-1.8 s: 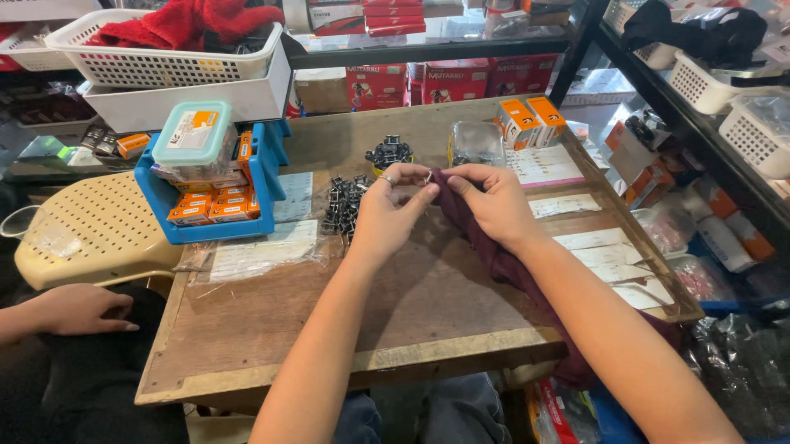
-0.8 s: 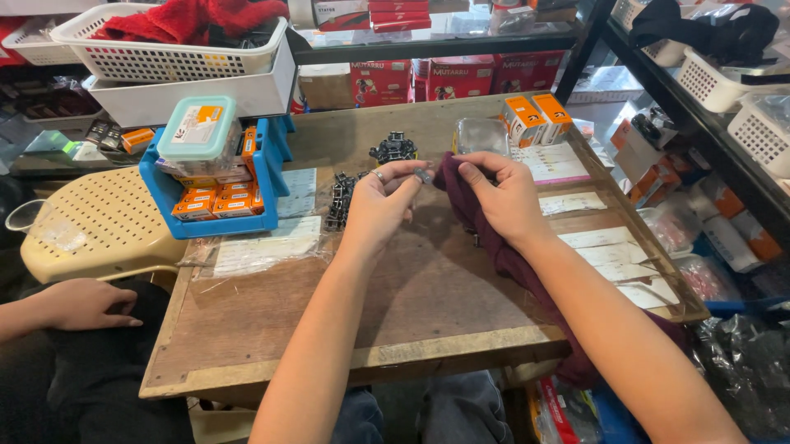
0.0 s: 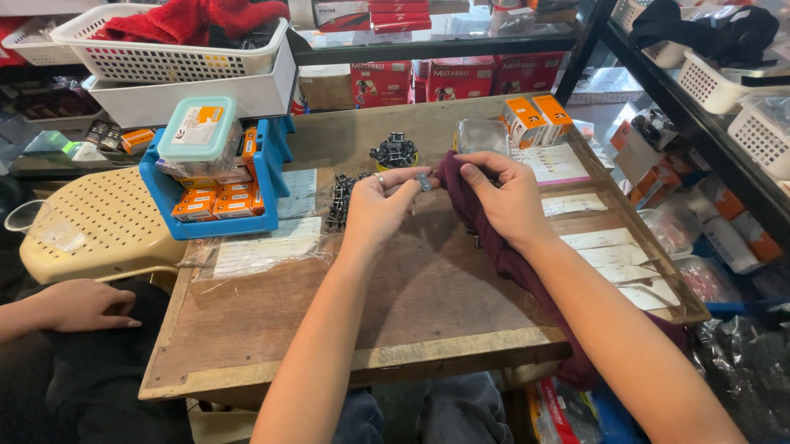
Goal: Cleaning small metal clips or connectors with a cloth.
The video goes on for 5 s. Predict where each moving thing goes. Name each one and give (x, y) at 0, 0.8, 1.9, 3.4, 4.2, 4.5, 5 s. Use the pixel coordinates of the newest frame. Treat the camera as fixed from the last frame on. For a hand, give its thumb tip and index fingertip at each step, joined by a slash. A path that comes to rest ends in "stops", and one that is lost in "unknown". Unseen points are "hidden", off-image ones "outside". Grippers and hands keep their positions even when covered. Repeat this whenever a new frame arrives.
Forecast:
left hand: (418, 187)/(426, 170) (435, 192)/(427, 173) (409, 172)/(410, 171) (408, 176)/(412, 173) (435, 192)/(432, 180) (433, 193)/(431, 177) (436, 199)/(435, 174)
right hand: (459, 165)/(452, 159) (436, 191)/(440, 165) (443, 189)/(451, 165) (442, 200)/(447, 168) (439, 192)/(453, 160) (437, 200)/(453, 160) (435, 203)/(449, 165)

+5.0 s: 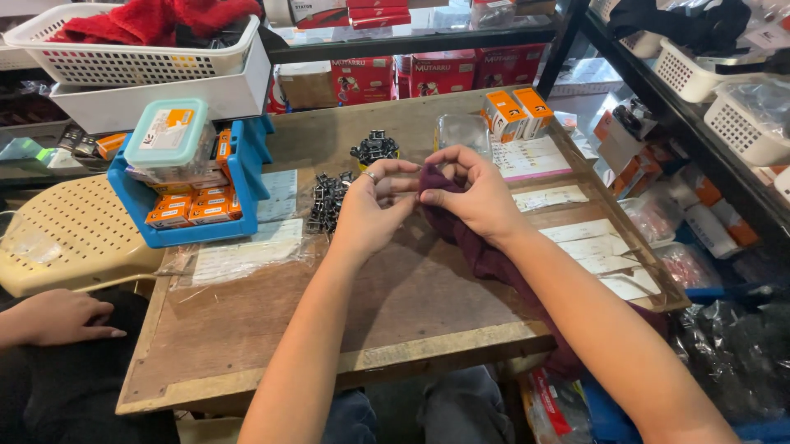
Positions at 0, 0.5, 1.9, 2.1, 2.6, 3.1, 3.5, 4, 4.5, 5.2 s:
left hand: (416, 197)/(414, 171) (413, 195)/(415, 173) (408, 193)/(410, 161) (407, 192)/(410, 165) (411, 195)/(413, 171) (409, 194)/(408, 171) (407, 190)/(406, 170) (421, 196)/(410, 169) (413, 179)/(400, 157) (413, 185)/(403, 165)
right hand: (415, 201)/(427, 161) (415, 202)/(426, 159) (418, 187)/(437, 149) (421, 188)/(441, 153) (413, 202)/(440, 156) (411, 203)/(430, 159) (411, 201)/(429, 161) (423, 180)/(425, 172) (441, 161)/(413, 160) (429, 173)/(426, 168)

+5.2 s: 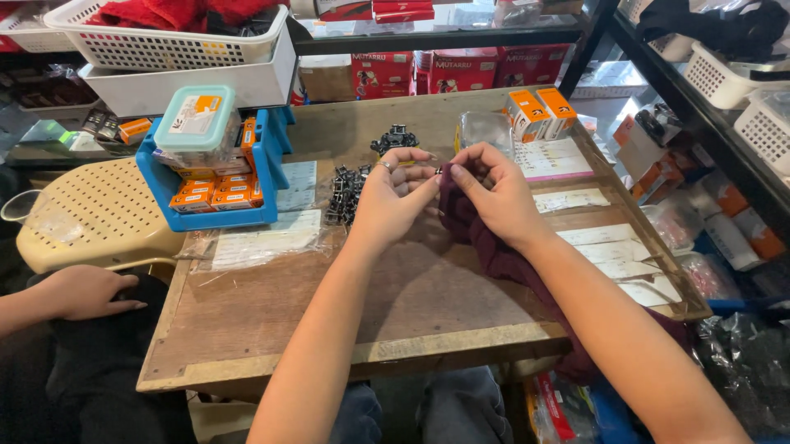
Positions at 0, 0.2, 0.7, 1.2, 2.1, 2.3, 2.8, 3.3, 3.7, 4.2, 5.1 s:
right hand: (453, 168)/(451, 164) (444, 178)/(439, 163) (444, 174)/(443, 162) (451, 170)/(444, 159) (446, 181)/(444, 162) (451, 175)/(443, 160) (446, 175)/(440, 158) (475, 155)/(477, 144) (439, 179)/(444, 162) (438, 188)/(441, 158) (450, 183)/(454, 158)

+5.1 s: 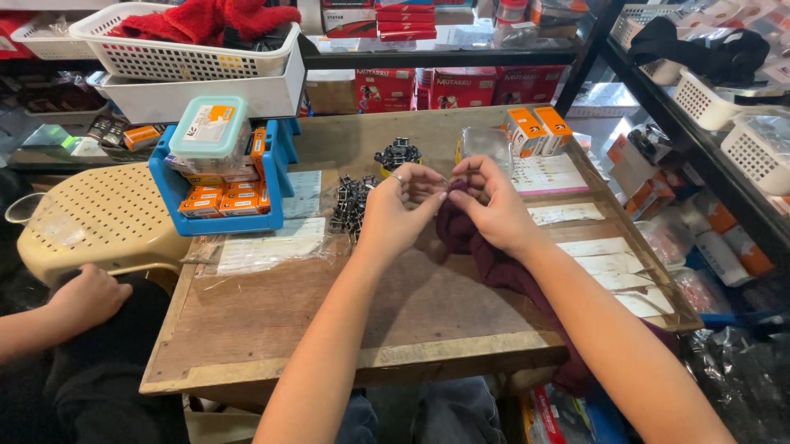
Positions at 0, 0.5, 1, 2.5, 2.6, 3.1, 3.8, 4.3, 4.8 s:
maroon cloth: (499, 270) (500, 268) (501, 269) (499, 267) (499, 267) (498, 268) (522, 255) stops
small metal chain link: (447, 189) (440, 181) (436, 185) (440, 185) (440, 186) (443, 188) (367, 151) hidden hidden
left hand: (441, 193)/(440, 178) (434, 188)/(433, 172) (429, 192)/(419, 179) (432, 191)/(423, 171) (433, 192)/(422, 171) (436, 196)/(428, 174) (364, 159)/(366, 145) (351, 199)/(356, 186) (347, 196)/(356, 180)
right hand: (452, 194)/(456, 170) (442, 193)/(446, 169) (442, 198)/(450, 176) (448, 197)/(446, 180) (448, 198)/(447, 180) (449, 201)/(451, 184) (525, 135)/(524, 131) (528, 139)/(535, 131) (517, 145)/(523, 135)

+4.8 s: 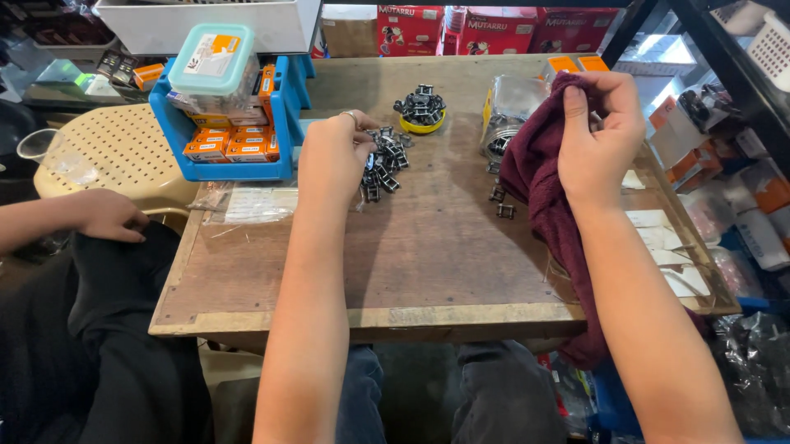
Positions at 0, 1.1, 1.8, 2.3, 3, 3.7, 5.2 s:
maroon cloth: (554, 222) (555, 232) (559, 228) (547, 230) (532, 232) stops
small metal chain link: (497, 194) (496, 195) (494, 178) (470, 137) (473, 132) (471, 140) (469, 140)
left hand: (365, 148)/(375, 129) (477, 206)/(490, 182) (485, 203)/(494, 161) (468, 150)/(471, 125) (472, 143)/(467, 118) (466, 149)/(475, 129) (470, 154)/(464, 104)
right hand: (568, 93)/(577, 81) (543, 98)/(543, 95) (547, 99)/(545, 101) (512, 117)/(512, 111) (489, 130)/(483, 121) (488, 142)/(479, 142) (483, 150)/(473, 147)

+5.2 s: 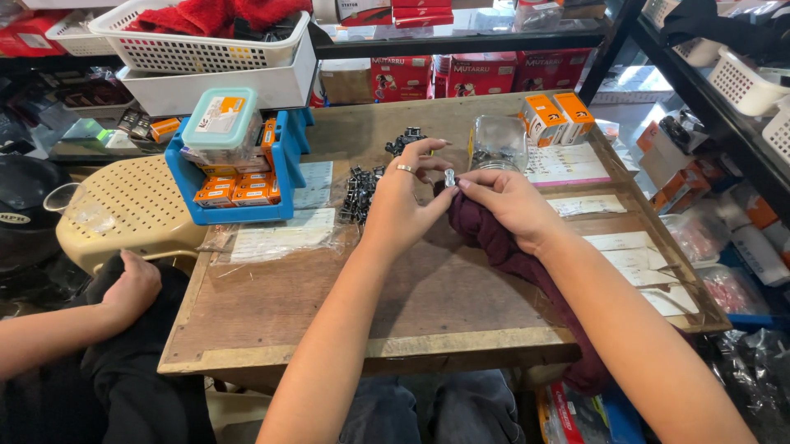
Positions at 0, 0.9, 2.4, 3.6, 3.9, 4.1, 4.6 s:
left hand: (452, 190)/(442, 146) (449, 186)/(432, 141) (458, 194)/(459, 169) (456, 195)/(448, 155) (453, 198)/(449, 159) stops
right hand: (466, 184)/(457, 181) (471, 180)/(465, 181) (472, 178)/(466, 170) (474, 178)/(467, 168) (462, 186)/(460, 160) (466, 181)/(466, 163) (464, 178)/(456, 172)

